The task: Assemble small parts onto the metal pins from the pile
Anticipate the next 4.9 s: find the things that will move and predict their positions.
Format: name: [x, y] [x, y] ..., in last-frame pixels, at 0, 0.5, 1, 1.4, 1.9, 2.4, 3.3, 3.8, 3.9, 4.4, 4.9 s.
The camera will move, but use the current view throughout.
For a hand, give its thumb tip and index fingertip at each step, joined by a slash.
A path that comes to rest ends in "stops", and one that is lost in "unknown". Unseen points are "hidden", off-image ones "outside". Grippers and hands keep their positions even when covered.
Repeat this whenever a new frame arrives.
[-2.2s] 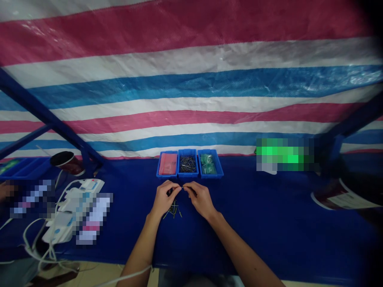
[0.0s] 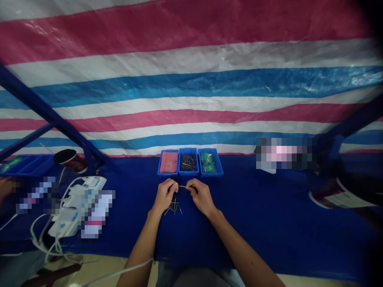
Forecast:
thin metal pin: [182, 187] [183, 188] [185, 168] hidden hidden hidden hidden hidden hidden hidden hidden
thin metal pin: [181, 210] [181, 210] [181, 210] [181, 210] [181, 204] [179, 182] stops
left hand: [177, 183]/[177, 192] [180, 184]/[180, 190] [165, 175]/[172, 180] [166, 175]/[172, 181] [168, 176]/[173, 182] [176, 181]/[178, 183] stops
right hand: [189, 186]/[187, 189] [187, 186]/[184, 187] [186, 171]/[183, 170] [180, 213]/[184, 210] [186, 206]/[187, 209] [183, 181]/[181, 184] stops

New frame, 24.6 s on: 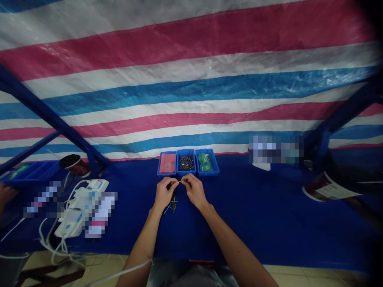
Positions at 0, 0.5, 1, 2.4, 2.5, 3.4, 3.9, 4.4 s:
left hand: [178, 182]/[178, 183] [177, 182]/[178, 184] [176, 181]/[177, 186] [176, 181]/[175, 184] [173, 180]/[172, 179] [169, 178]/[169, 177] stops
right hand: [184, 181]/[182, 183] [185, 181]/[182, 183] [184, 182]/[182, 184] [183, 182]/[182, 185] [186, 180]/[184, 182] [178, 198]/[178, 195] [177, 198]/[178, 196] [179, 195]/[178, 196]

